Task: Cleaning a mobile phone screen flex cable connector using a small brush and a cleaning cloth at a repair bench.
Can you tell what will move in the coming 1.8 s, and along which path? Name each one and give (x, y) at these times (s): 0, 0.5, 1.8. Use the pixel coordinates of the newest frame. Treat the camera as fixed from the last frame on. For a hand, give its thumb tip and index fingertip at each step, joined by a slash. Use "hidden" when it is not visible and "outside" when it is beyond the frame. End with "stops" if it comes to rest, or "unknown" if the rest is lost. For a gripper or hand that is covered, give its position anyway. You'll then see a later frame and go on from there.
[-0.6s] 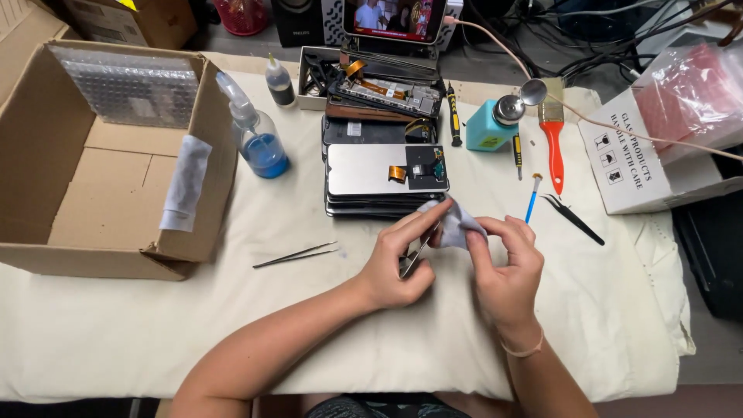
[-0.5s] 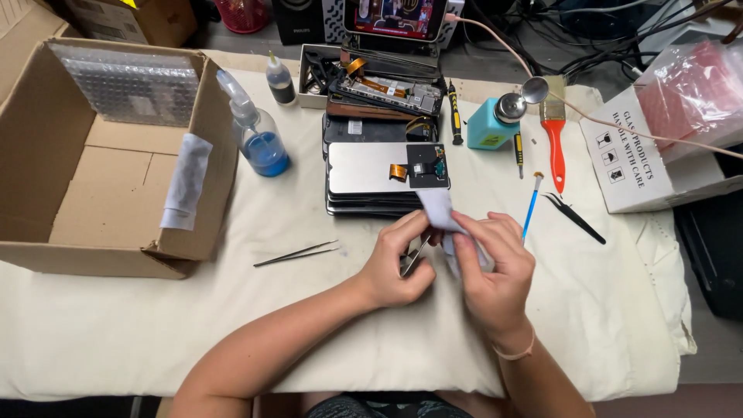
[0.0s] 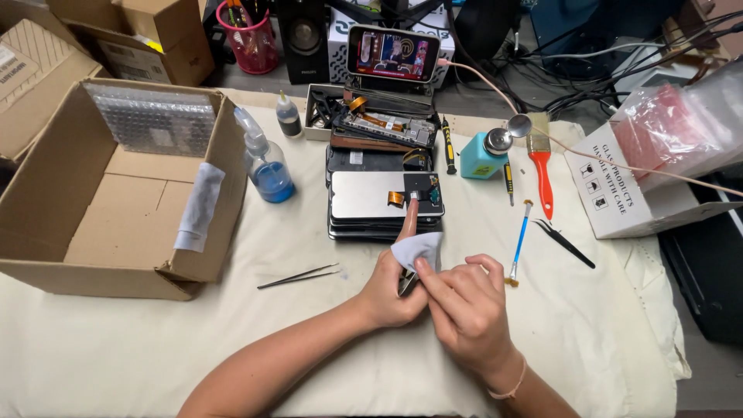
pale lavender cleaning cloth: (418, 250) (400, 281) (424, 238)
thin dark phone screen assembly: (409, 280) (420, 258) (415, 275)
left hand: (428, 275)/(419, 206) (434, 269)/(413, 198) (426, 285)/(434, 223)
right hand: (433, 278)/(421, 260) (416, 303)/(397, 290) (442, 253)/(434, 245)

